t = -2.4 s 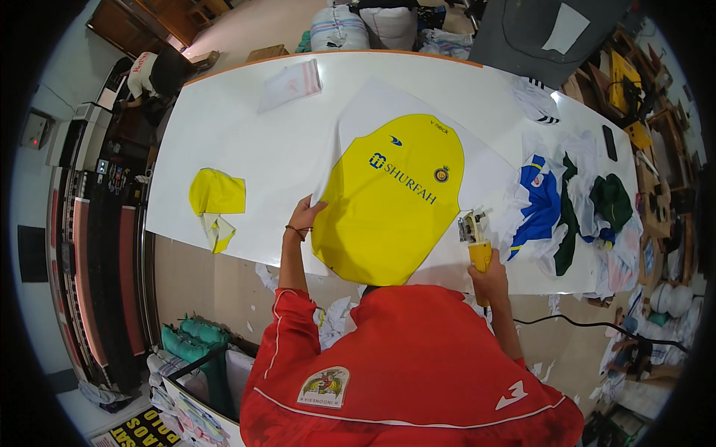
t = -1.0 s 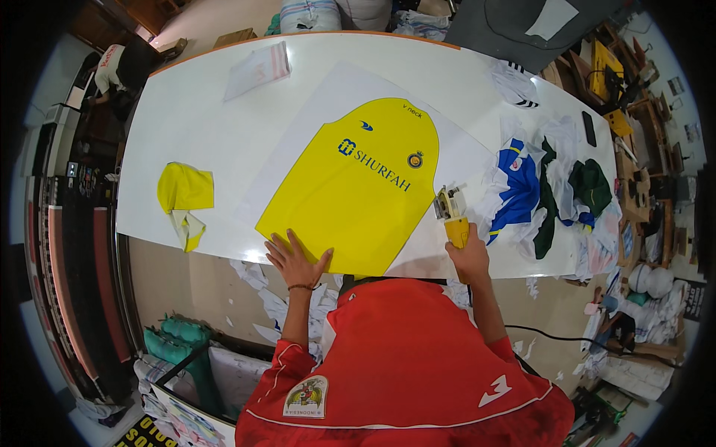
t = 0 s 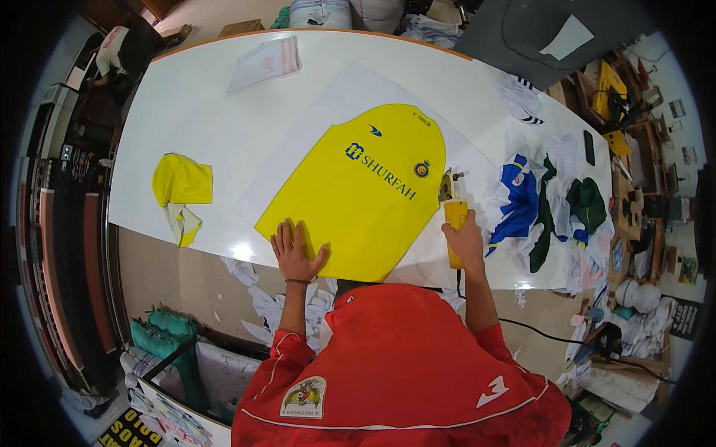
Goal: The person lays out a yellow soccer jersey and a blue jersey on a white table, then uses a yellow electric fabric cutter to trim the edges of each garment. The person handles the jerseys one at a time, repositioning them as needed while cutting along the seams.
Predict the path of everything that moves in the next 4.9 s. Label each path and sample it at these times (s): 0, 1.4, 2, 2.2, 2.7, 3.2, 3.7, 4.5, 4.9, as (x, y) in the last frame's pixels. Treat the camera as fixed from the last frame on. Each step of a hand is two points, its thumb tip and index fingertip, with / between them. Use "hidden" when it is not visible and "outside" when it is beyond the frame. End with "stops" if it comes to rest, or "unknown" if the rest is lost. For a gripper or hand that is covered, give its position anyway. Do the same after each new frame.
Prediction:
yellow electric fabric cutter: (454, 212) (453, 224) (458, 232) (457, 230) (456, 221) (460, 206) (466, 185) (465, 152) (458, 131)
right hand: (445, 226)/(464, 217) (444, 239)/(461, 229) (450, 246)/(464, 233) (449, 243)/(464, 231) (446, 234)/(464, 225) (449, 219)/(469, 210) (456, 200)/(473, 191) (462, 168)/(473, 155) (458, 148)/(466, 128)

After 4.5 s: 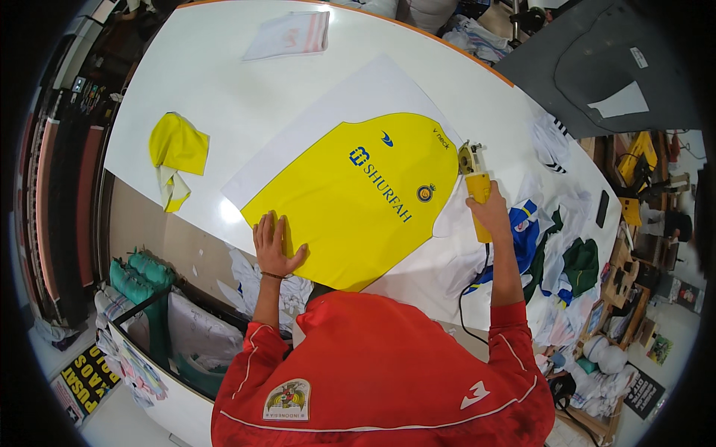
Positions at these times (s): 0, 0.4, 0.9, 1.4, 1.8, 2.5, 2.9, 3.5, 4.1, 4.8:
yellow soccer jersey panel: (354, 201) (354, 201) (344, 199) (335, 195) (329, 214) stops
yellow electric fabric cutter: (477, 183) (476, 159) (476, 181) (467, 236) (463, 237) (459, 188) (454, 172) (438, 150) (415, 138) (376, 136)
left hand: (303, 245)/(282, 218) (303, 245)/(279, 216) (285, 240)/(263, 188) (364, 243)/(350, 205) (360, 273)/(346, 236) (347, 254)/(325, 223) (338, 254)/(313, 227) (269, 282)/(244, 279) (286, 307)/(268, 309) (293, 311)/(279, 313)
right hand: (469, 200)/(485, 188) (471, 177)/(486, 157) (466, 194)/(477, 187) (461, 253)/(477, 237) (457, 254)/(474, 235) (458, 210)/(470, 182) (459, 194)/(464, 167) (454, 169)/(448, 142) (435, 151)/(423, 128) (397, 150)/(384, 125)

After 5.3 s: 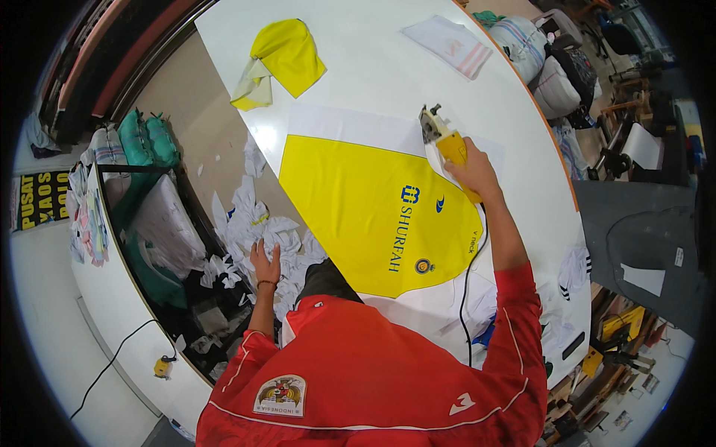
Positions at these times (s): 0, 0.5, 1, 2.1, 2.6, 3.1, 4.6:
yellow soccer jersey panel: (378, 210) (380, 213) (405, 202) (415, 195) (414, 205) stops
yellow electric fabric cutter: (449, 144) (506, 189) (459, 320) (435, 326) (442, 314) (458, 293) (519, 174)
left hand: (278, 246)/(261, 238) (385, 188)/(368, 155) (469, 201)/(469, 150) (378, 304)/(409, 277) (409, 256)/(411, 242) (400, 256)/(399, 243) (396, 236)/(403, 195)
right hand: (448, 164)/(460, 148) (493, 198)/(506, 191) (444, 318)/(461, 316) (415, 331)/(434, 329) (425, 321)/(445, 318) (442, 300)/(461, 298) (508, 178)/(518, 179)

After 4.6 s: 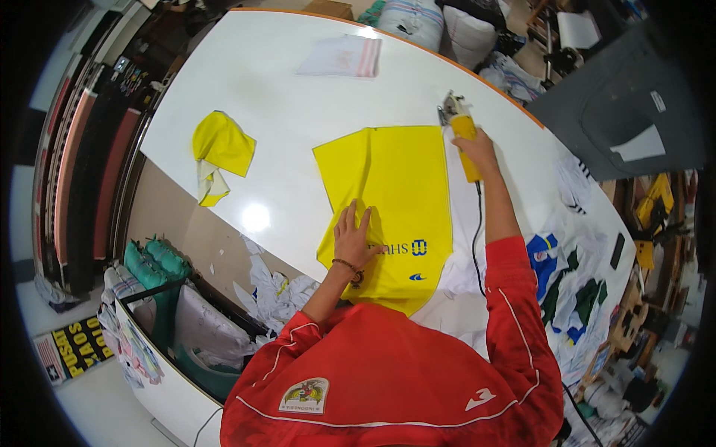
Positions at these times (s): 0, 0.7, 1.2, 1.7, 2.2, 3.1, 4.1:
yellow soccer jersey panel: (389, 212) (281, 156) (223, 127) stops
yellow electric fabric cutter: (462, 130) (517, 196) (510, 188) (513, 199) stops
blue jersey fabric with yellow stripes: (541, 261) (541, 261) (541, 261) (541, 261) (541, 261) (525, 331) (399, 161)
white fabric offcut strip: (465, 218) (465, 218) (465, 218) (367, 295) hidden hidden hidden
left hand: (383, 247)/(368, 210) (245, 161)/(234, 158) (438, 219)/(436, 188) (335, 291)/(334, 282) (365, 275)/(365, 265) (518, 359)/(572, 311) (294, 224)/(305, 209)
right hand: (454, 141)/(466, 135) (511, 191)/(510, 196) (503, 193)/(515, 195) (433, 305)/(445, 298) (473, 303)/(475, 301) (560, 348)/(569, 336) (526, 183)/(522, 156)

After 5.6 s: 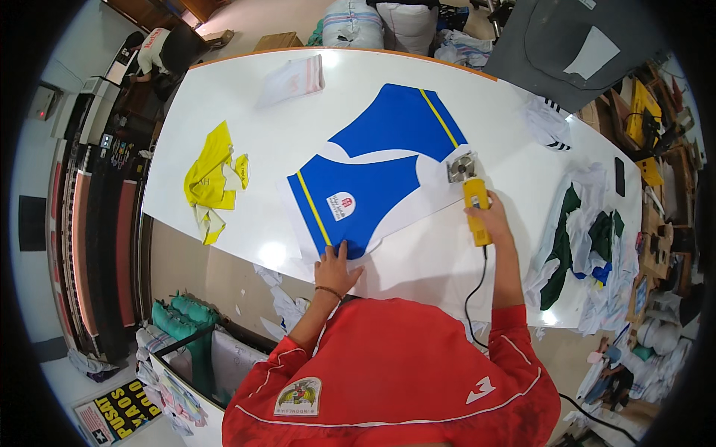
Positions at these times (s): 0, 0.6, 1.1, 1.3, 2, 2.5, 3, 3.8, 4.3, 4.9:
yellow electric fabric cutter: (473, 197) (499, 227) (483, 295) (482, 308) (478, 282) (479, 271) (472, 254) (479, 203) (492, 183) (471, 263)
blue jersey fabric with yellow stripes: (378, 168) (431, 170) (425, 171) (425, 173) (424, 177) (424, 177) (424, 177) (424, 177) (426, 173) (391, 187)
left hand: (364, 270)/(346, 244) (396, 220)/(385, 186) (431, 306)/(445, 295) (436, 313)/(450, 304) (385, 271)/(387, 252) (389, 269)/(388, 250) (390, 269)/(387, 249) (392, 271)/(389, 250) (416, 257)/(393, 218) (352, 275)/(331, 226)
right hand: (467, 210)/(481, 190) (487, 245)/(503, 225) (469, 315)/(495, 294) (470, 326)/(498, 304) (474, 305)/(496, 271) (474, 296)/(496, 261) (467, 275)/(491, 242) (466, 222)/(495, 200) (476, 196)/(501, 186) (464, 280)/(484, 259)

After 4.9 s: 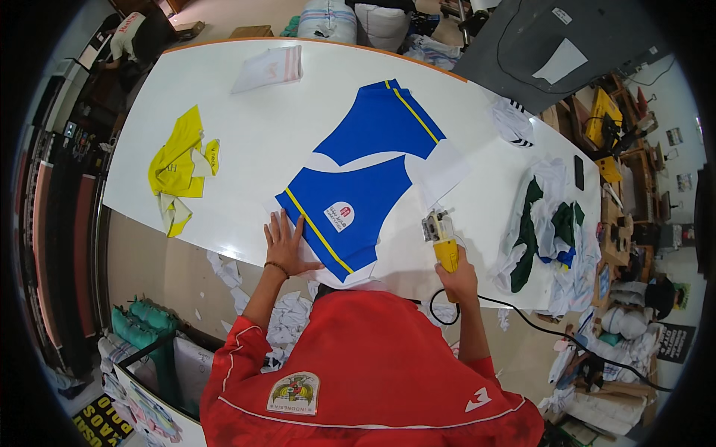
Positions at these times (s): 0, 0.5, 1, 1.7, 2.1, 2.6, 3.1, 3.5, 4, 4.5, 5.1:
yellow electric fabric cutter: (444, 248) (438, 210) (435, 197) (424, 180) (423, 175) (435, 195) (437, 130) (456, 170) (471, 271) (431, 270) (431, 257)
blue jersey fabric with yellow stripes: (364, 177) (364, 176) (364, 176) (364, 176) (364, 176) (364, 176) (361, 172) (381, 170) (414, 191) (403, 187) (400, 185)
left hand: (325, 265)/(302, 215) (343, 256)/(320, 224) unknown
right hand: (439, 265)/(455, 245) (433, 227)/(449, 208) (431, 214)/(446, 195) (415, 193)/(435, 184) (412, 186)/(435, 179) (429, 206)/(436, 201) (429, 142)/(434, 132) (447, 181)/(458, 172) (460, 281)/(471, 273) (426, 286)/(442, 273) (422, 274)/(442, 263)

